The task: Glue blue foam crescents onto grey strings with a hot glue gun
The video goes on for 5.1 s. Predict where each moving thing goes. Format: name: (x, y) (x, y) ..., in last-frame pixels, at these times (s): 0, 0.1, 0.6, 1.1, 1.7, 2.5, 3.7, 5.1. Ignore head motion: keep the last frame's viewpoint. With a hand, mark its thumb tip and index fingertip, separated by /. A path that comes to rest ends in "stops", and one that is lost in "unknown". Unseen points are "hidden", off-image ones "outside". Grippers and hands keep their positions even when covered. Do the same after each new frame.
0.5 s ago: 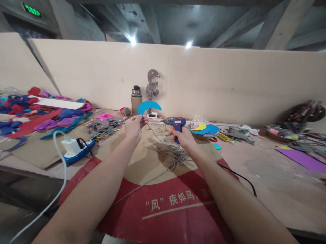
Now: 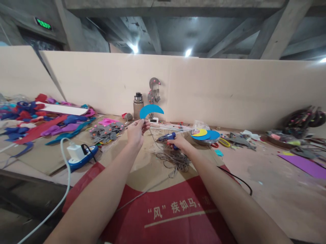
blue foam crescent: (151, 108) (154, 109) (168, 119) (173, 121) (173, 123) (177, 122) (178, 124) (161, 118)
grey string: (153, 138) (154, 138) (157, 145) (165, 150) (167, 150) (169, 149) (171, 150) (172, 149)
left hand: (144, 120)/(145, 121) (146, 120)/(146, 122) (159, 126)/(159, 126) (162, 128)/(162, 127) (163, 128)/(163, 129) (167, 129)/(166, 130) (168, 134)/(167, 135) (170, 132)/(169, 137)
right hand: (167, 141)/(170, 142) (167, 141)/(170, 142) (164, 129)/(167, 128) (162, 130)/(164, 130) (164, 130)/(166, 130) (169, 129)/(169, 130) (169, 131)/(169, 129) (169, 132)/(171, 134)

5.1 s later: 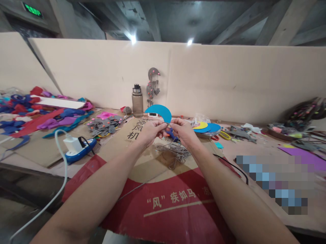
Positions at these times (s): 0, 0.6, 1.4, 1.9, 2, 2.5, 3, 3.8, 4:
blue foam crescent: (160, 110) (161, 107) (155, 106) (156, 108) (153, 107) (145, 104) stops
blue hot glue gun: (171, 134) (171, 134) (171, 134) (173, 129) (176, 121) (176, 106) (168, 114) stops
grey string: (172, 142) (170, 141) (159, 139) (160, 139) (158, 138) (155, 135) stops
left hand: (169, 124)/(168, 129) (167, 123)/(166, 125) (161, 120)/(161, 123) (162, 122)/(160, 125) (160, 121)/(159, 124) (152, 116)/(152, 120) stops
right hand: (169, 124)/(171, 126) (167, 124)/(168, 126) (174, 135)/(178, 135) (170, 134)/(173, 134) (173, 132)/(175, 130) (170, 122)/(170, 117) (167, 126)/(166, 117) stops

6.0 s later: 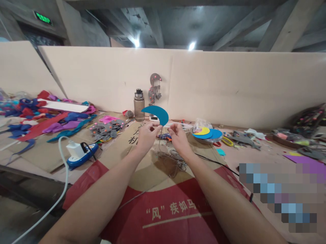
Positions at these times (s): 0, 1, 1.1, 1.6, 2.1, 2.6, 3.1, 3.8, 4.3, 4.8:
blue foam crescent: (158, 112) (159, 112) (158, 112) (162, 114) (167, 122) (177, 121) (176, 120) (172, 117) (168, 115) (167, 115)
blue hot glue gun: (166, 137) (166, 137) (166, 137) (166, 137) (166, 137) (166, 137) (166, 137) (166, 137) (169, 137) (172, 130)
grey string: (159, 142) (166, 146) (166, 146) (166, 146) (167, 148) (168, 149) (168, 148) (167, 145) (161, 145) (161, 143)
left hand: (161, 126)/(162, 127) (164, 127)/(165, 130) (164, 127)/(165, 131) (167, 128)/(165, 134) (169, 135)/(165, 142) (170, 131)/(172, 135) (170, 131)/(170, 135) (163, 126)/(163, 130) (158, 124)/(160, 127) (159, 123)/(159, 127)

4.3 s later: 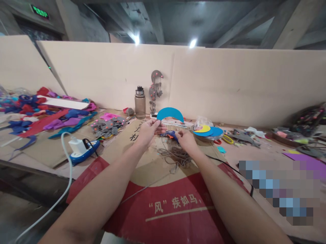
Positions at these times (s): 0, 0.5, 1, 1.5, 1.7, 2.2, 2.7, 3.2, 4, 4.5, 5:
blue foam crescent: (170, 113) (169, 113) (157, 99) (154, 107) (154, 109) (159, 109) (162, 110) (161, 110) (162, 110) (159, 108) (167, 110)
blue hot glue gun: (172, 134) (174, 127) (169, 121) (186, 117) (185, 112) (172, 120) (171, 121) (171, 121) (172, 122) (172, 121) (165, 134)
grey string: (163, 142) (163, 140) (155, 135) (155, 137) (154, 137) (155, 137) (156, 138) (156, 137) (156, 138) (155, 137) (158, 142)
left hand: (160, 121)/(162, 124) (161, 120)/(161, 124) (147, 111)/(148, 114) (147, 116)/(148, 119) (147, 117)/(148, 120) (152, 117)/(153, 121) (155, 118)/(155, 122) (154, 117)/(155, 121) (155, 118)/(155, 122) (151, 116)/(152, 119) (157, 118)/(158, 121)
right hand: (176, 134)/(178, 135) (178, 134)/(180, 130) (173, 131)/(174, 125) (183, 125)/(186, 119) (181, 123)/(182, 117) (171, 129)/(169, 125) (170, 130)/(169, 125) (171, 129)/(169, 124) (171, 129)/(169, 124) (171, 130)/(171, 124) (165, 137)/(167, 137)

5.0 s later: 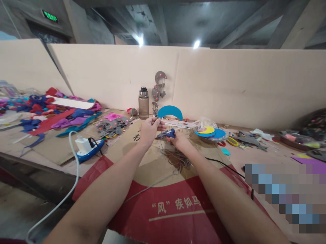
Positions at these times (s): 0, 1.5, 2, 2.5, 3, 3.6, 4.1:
blue foam crescent: (170, 110) (176, 116) (177, 117) (179, 118) (183, 117) (173, 118) (168, 114)
grey string: (161, 142) (166, 142) (166, 144) (167, 144) (168, 145) (174, 146) (173, 145)
left hand: (161, 118)/(161, 122) (165, 123)/(167, 125) (166, 124)/(167, 125) (170, 125)/(170, 127) (172, 124)/(171, 129) (176, 128)/(175, 133) (174, 130)/(173, 132)
right hand: (168, 138)/(170, 137) (168, 128)/(170, 125) (168, 125)/(171, 125) (172, 124)/(172, 126) (173, 123)/(174, 126) (174, 127)/(176, 127) (175, 128)/(174, 128)

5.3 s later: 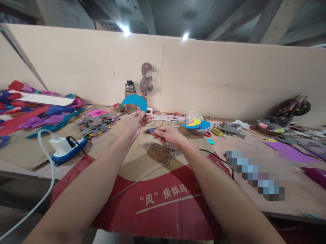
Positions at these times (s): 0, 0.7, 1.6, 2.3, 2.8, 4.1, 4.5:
blue foam crescent: (136, 100) (148, 103) (136, 100) (139, 100) (137, 100) (151, 102) (150, 102)
blue hot glue gun: (152, 131) (158, 130) (167, 111) (160, 115) (160, 116) (156, 130) (156, 130)
grey string: (147, 127) (153, 139) (148, 133) (148, 133) (148, 133) (153, 137) (158, 138)
left hand: (144, 112)/(145, 114) (152, 117)/(152, 120) (143, 113)/(145, 115) (146, 114)/(147, 117) (145, 113)/(146, 117) (153, 118)/(154, 118) (155, 118)/(156, 122)
right hand: (154, 130)/(155, 134) (163, 135)/(164, 134) (162, 121)/(164, 118) (159, 123)/(159, 120) (159, 123)/(160, 117) (155, 123)/(158, 118) (159, 117)/(160, 119)

